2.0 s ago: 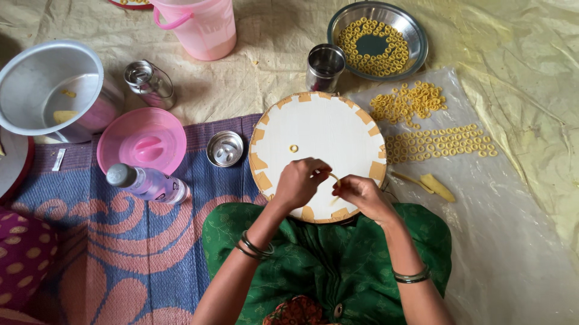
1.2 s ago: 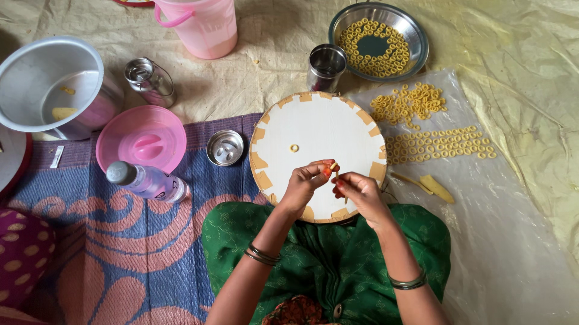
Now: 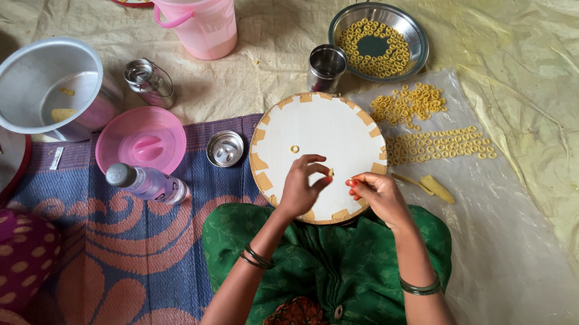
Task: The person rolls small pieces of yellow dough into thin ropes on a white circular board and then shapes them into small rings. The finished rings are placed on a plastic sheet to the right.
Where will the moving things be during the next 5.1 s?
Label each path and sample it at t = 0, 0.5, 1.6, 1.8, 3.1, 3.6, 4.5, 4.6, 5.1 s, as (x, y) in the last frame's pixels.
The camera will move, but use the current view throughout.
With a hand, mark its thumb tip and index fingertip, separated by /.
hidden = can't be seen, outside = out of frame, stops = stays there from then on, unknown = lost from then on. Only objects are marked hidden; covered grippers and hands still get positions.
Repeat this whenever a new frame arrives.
thin yellow dough rope: (356, 195) (356, 194) (354, 194) (354, 194) (353, 190) (341, 187) (346, 181) (344, 187) (344, 196)
small yellow dough ring: (331, 172) (323, 169) (321, 163) (320, 163) hidden (303, 163) stops
left hand: (329, 181)/(328, 177) (321, 172)/(325, 170) (314, 162)/(323, 159) (316, 164)/(323, 160) (314, 167)/(316, 165) (332, 182)/(331, 179) (328, 181)/(338, 182) (329, 179)/(338, 178) (335, 188)/(338, 180)
right hand: (351, 184)/(347, 184) (349, 184)/(344, 185) (347, 184)/(342, 185) (347, 185)/(342, 185) (349, 188)/(341, 179) (340, 195)/(340, 189) (344, 188)/(340, 181) (339, 187)/(334, 186) (339, 195)/(337, 200)

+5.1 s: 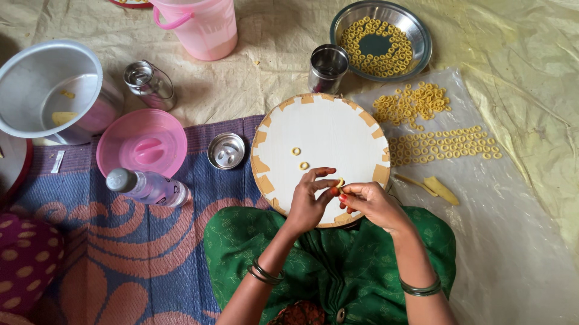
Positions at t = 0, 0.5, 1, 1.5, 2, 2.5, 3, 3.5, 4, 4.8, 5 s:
small yellow dough ring: (340, 183) (341, 188) (328, 177) (317, 169) (317, 169) (312, 165) (312, 164) (313, 162) (310, 162) (295, 154) (292, 152)
left hand: (337, 191)/(340, 183) (339, 196)/(342, 189) (327, 182)/(327, 179) (316, 177)/(319, 168) (314, 169)/(320, 167) (315, 172)/(316, 163) (310, 166)/(315, 165) (314, 170)/(316, 160) (313, 172)/(314, 162) (277, 153)/(282, 149) (275, 154)/(282, 152)

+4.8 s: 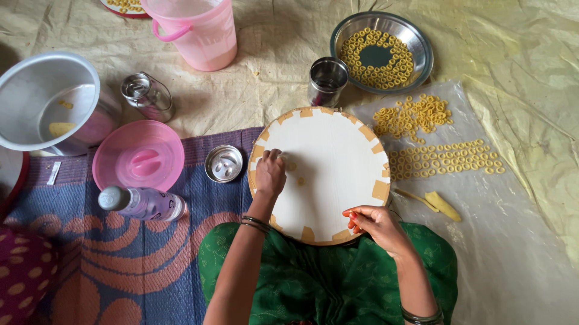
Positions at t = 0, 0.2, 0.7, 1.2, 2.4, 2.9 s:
thin yellow dough rope: (352, 223) (351, 223) (347, 201) (344, 182) hidden hidden
small yellow dough ring: (296, 168) (292, 166) (285, 161) stops
left hand: (277, 166)/(282, 162) (276, 167)/(282, 165) (278, 170)/(282, 162) (295, 205)/(273, 154) stops
right hand: (352, 215)/(344, 216) (351, 215)/(343, 215) (344, 202)/(343, 194) (345, 159)/(354, 143) (313, 166)/(314, 143) (314, 171)/(311, 148)

